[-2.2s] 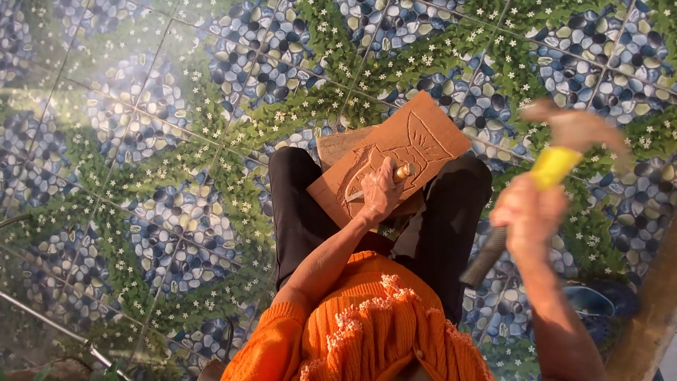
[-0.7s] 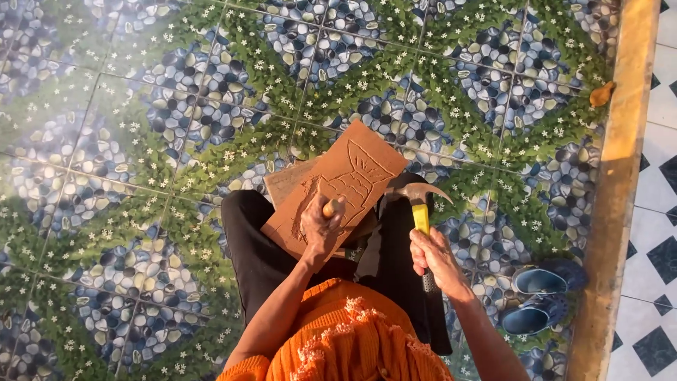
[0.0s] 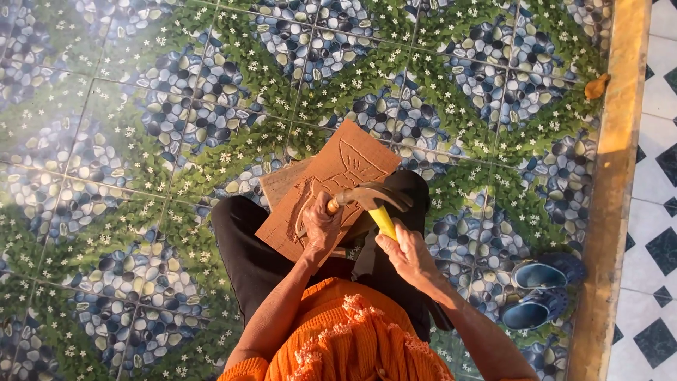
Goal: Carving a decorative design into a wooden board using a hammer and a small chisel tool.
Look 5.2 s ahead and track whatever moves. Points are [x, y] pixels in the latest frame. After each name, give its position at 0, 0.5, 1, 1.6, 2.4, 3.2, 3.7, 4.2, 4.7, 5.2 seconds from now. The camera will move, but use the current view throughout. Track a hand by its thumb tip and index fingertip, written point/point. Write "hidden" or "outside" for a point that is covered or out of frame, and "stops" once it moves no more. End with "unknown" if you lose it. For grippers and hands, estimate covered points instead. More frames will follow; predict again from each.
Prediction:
claw hammer with yellow and black handle: [385, 224] [408, 218] [401, 232] [403, 220] [385, 223] [418, 212] [404, 216] [405, 218] [393, 218] [392, 217]
right hand: [382, 238]/[384, 234] [398, 228]/[397, 233] [392, 242]/[391, 248] [392, 232]/[389, 233] [383, 237]/[384, 237] [405, 223]/[402, 223] [398, 227]/[395, 230] [402, 227]/[401, 230] [389, 230]/[390, 233] [390, 225]/[391, 233]

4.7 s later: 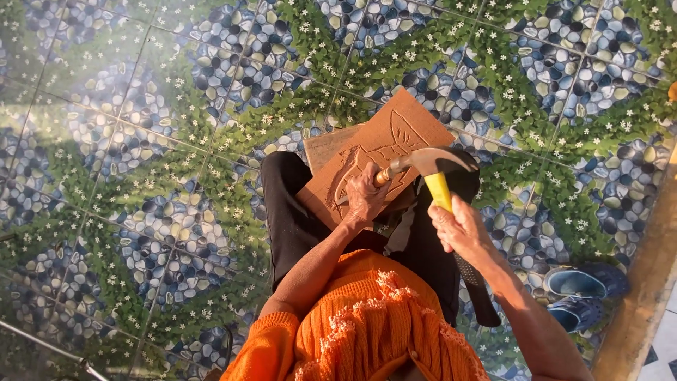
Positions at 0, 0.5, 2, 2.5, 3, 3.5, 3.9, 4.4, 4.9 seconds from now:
claw hammer with yellow and black handle: [440, 196] [439, 195] [460, 190] [479, 186] [455, 195] [442, 197] [498, 183] [464, 191] [591, 180]
right hand: [434, 207]/[434, 211] [435, 203]/[435, 211] [448, 199]/[446, 208] [470, 192]/[465, 197] [446, 205]/[444, 208] [435, 208]/[435, 211] [472, 195]/[474, 199] [451, 201]/[449, 207] [537, 181]/[529, 197]

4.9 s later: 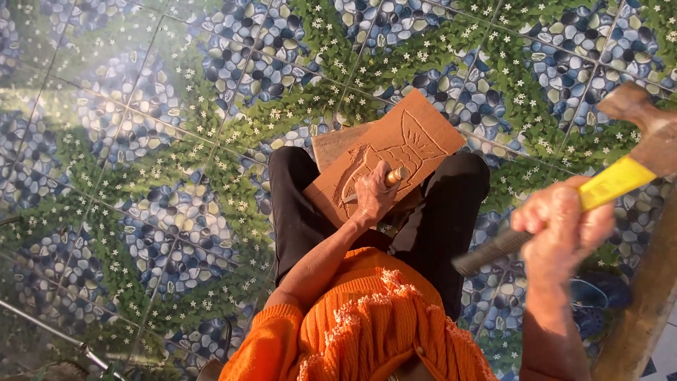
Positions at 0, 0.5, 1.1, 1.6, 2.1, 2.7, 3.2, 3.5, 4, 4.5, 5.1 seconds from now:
claw hammer with yellow and black handle: [605, 187] [493, 187] [579, 183] [481, 194] [474, 201] [458, 187] [444, 169] [438, 177] [442, 176] [485, 176] [462, 196]
small chisel with wooden handle: [379, 185] [380, 185] [380, 185] [381, 188] [383, 190] [357, 174] [361, 173] [362, 173] [365, 174] [367, 157] [325, 152]
left hand: [397, 177]/[387, 177] [400, 179]/[389, 177] [399, 179]/[388, 177] [407, 178]/[396, 179] [411, 183]/[401, 179] [380, 172]/[370, 173] [379, 180]/[370, 174] [381, 179]/[371, 173] [383, 180]/[374, 175] [389, 156]/[375, 153] [356, 148]/[347, 152]
right hand: [550, 185]/[541, 202] [476, 194]/[475, 197] [526, 188]/[521, 197] [467, 200]/[465, 206] [461, 208]/[460, 213] [449, 194]/[446, 199] [439, 175]/[437, 183] [442, 180]/[441, 193] [447, 180]/[447, 193] [473, 182]/[471, 191] [453, 202]/[452, 209]

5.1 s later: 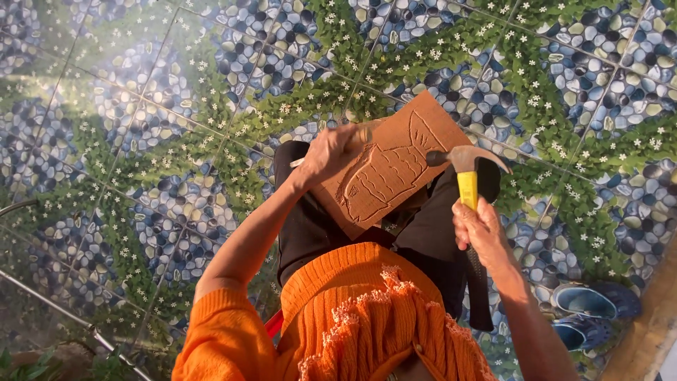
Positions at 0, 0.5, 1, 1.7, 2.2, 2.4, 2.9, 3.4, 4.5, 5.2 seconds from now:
claw hammer with yellow and black handle: [468, 196] [450, 207] [444, 209] [442, 205] [447, 201] [450, 202] [428, 200] [434, 179] [443, 199] [432, 200]
small chisel with wooden handle: [331, 147] [318, 207] [297, 203] [310, 174] [306, 171] [312, 170] [310, 169] [311, 175] [324, 168] [360, 186]
left hand: [362, 144]/[353, 147] [344, 213]/[345, 191] [324, 201]/[319, 195] [330, 184]/[325, 170] [326, 182]/[325, 168] [329, 181]/[329, 168] [330, 173]/[329, 169] [331, 186]/[330, 168] [340, 175]/[339, 166] [377, 194]/[376, 184]
right hand: [458, 202]/[457, 209] [437, 215]/[439, 220] [430, 217]/[432, 222] [427, 214]/[429, 218] [433, 211]/[434, 216] [431, 213]/[434, 217] [418, 209]/[415, 196] [419, 184]/[420, 177] [432, 205]/[429, 215] [425, 208]/[421, 207]

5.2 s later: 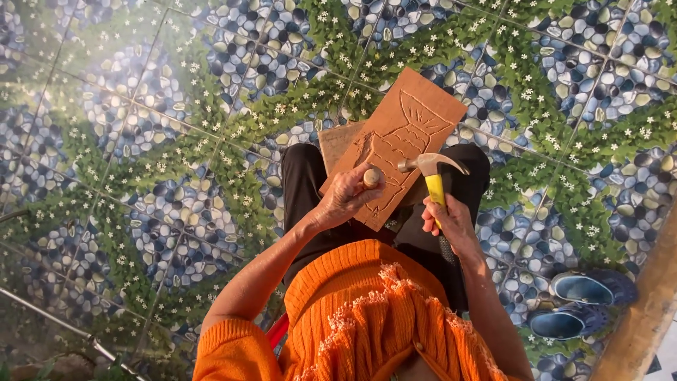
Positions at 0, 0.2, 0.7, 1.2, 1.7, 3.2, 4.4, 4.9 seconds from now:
claw hammer with yellow and black handle: [436, 195] [434, 195] [434, 196] [436, 197] [437, 196] [496, 249] [466, 259] [452, 269]
small chisel with wooden handle: [366, 182] [373, 182] [378, 185] [383, 188] [387, 192] [390, 194] [392, 222] [391, 218]
left hand: [383, 190]/[383, 180] [387, 191]/[390, 186] [382, 196]/[390, 192] [406, 201]/[393, 194] [413, 204]/[393, 199] [413, 209]/[397, 203] [419, 230]/[408, 227] [417, 235]/[409, 223]
right hand: [430, 202]/[425, 202] [427, 203]/[424, 202] [426, 204]/[424, 204] [426, 204]/[425, 205] [427, 204]/[426, 204] [478, 251]/[471, 266] [453, 268]/[461, 275] [442, 281]/[450, 278]

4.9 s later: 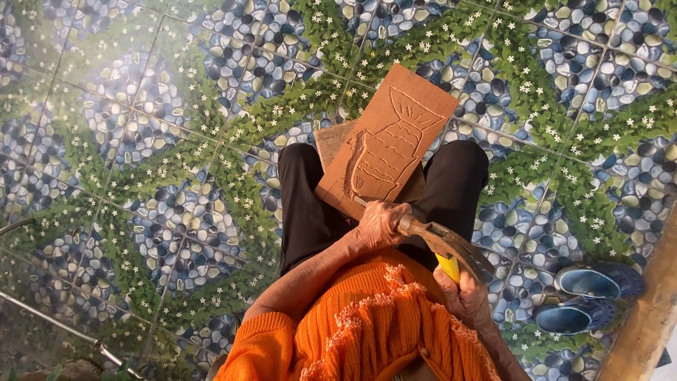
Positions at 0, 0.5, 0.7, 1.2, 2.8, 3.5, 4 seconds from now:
claw hammer with yellow and black handle: [450, 265] [458, 272] [451, 266] [448, 266] [475, 276] [507, 287] [487, 264]
left hand: [412, 231]/[404, 220] [413, 230]/[402, 221] [411, 227]/[401, 220] [410, 215]/[396, 218] stops
right hand: [440, 277]/[447, 274] [452, 273]/[449, 278] [445, 275]/[445, 276] [439, 275]/[439, 263] [479, 271]/[471, 275] [493, 277]/[490, 291] [469, 272]/[482, 266]

